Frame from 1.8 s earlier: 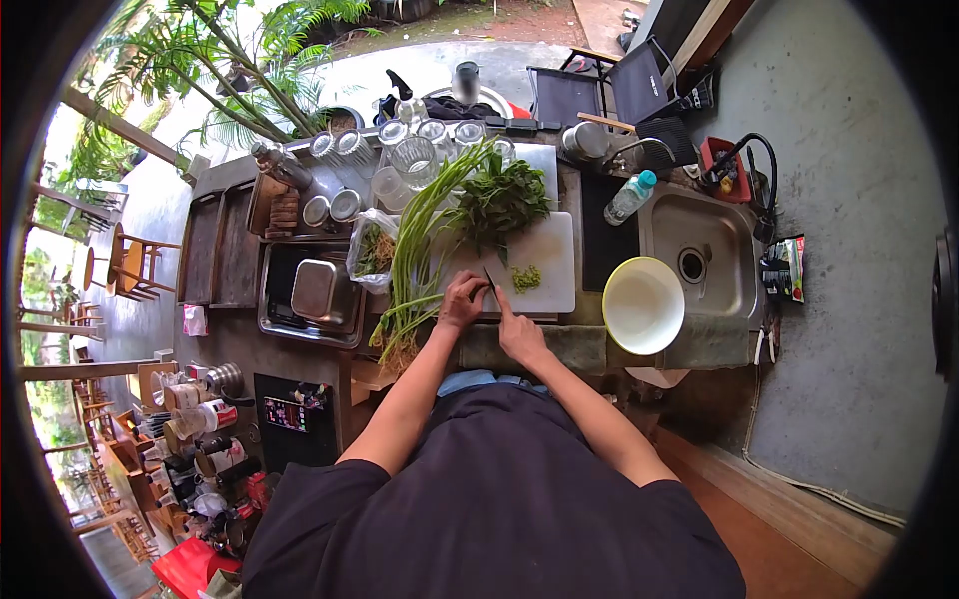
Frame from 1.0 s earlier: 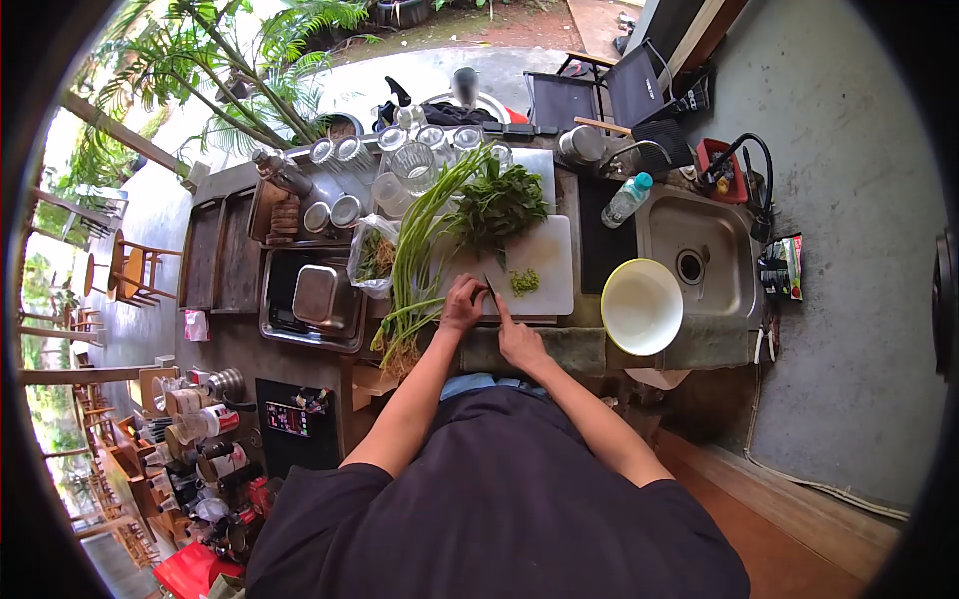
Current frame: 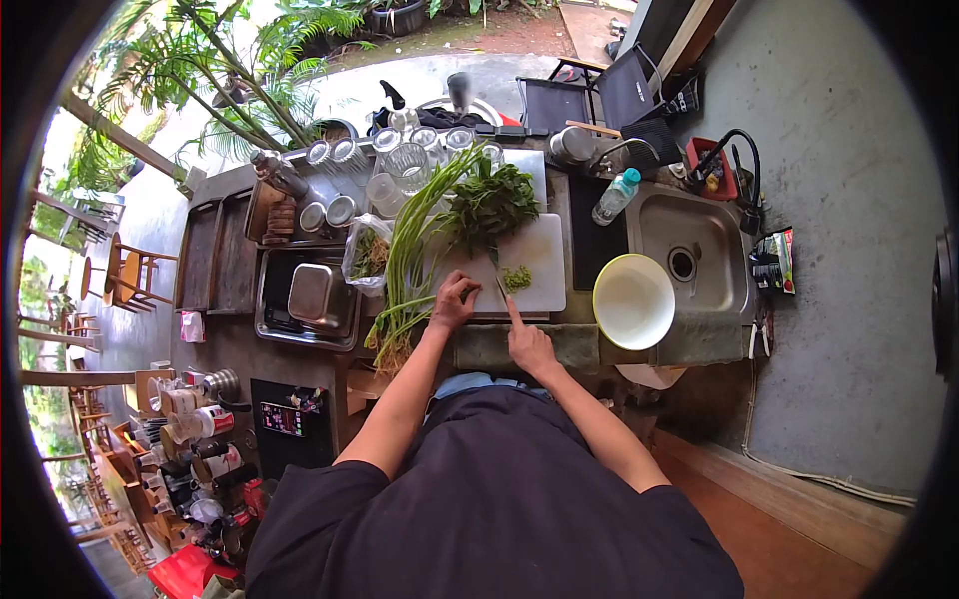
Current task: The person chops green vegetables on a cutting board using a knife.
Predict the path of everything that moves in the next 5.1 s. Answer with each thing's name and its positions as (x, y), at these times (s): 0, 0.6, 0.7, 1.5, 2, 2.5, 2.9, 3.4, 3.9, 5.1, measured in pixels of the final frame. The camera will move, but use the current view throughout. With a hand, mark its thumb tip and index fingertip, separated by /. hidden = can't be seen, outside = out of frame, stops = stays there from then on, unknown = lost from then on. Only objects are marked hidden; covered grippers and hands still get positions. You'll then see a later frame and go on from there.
small kitchen knife: (503, 292) (489, 300) (490, 300) (486, 296) (482, 284) (488, 298) stops
right hand: (512, 329)/(512, 291) (503, 335)/(499, 298) (501, 333)/(498, 297) (496, 330)/(495, 292) (494, 318)/(492, 281) (501, 338)/(498, 299) (504, 336)/(499, 297) (498, 331)/(496, 296) (496, 329)/(495, 297) (491, 339)/(493, 302)

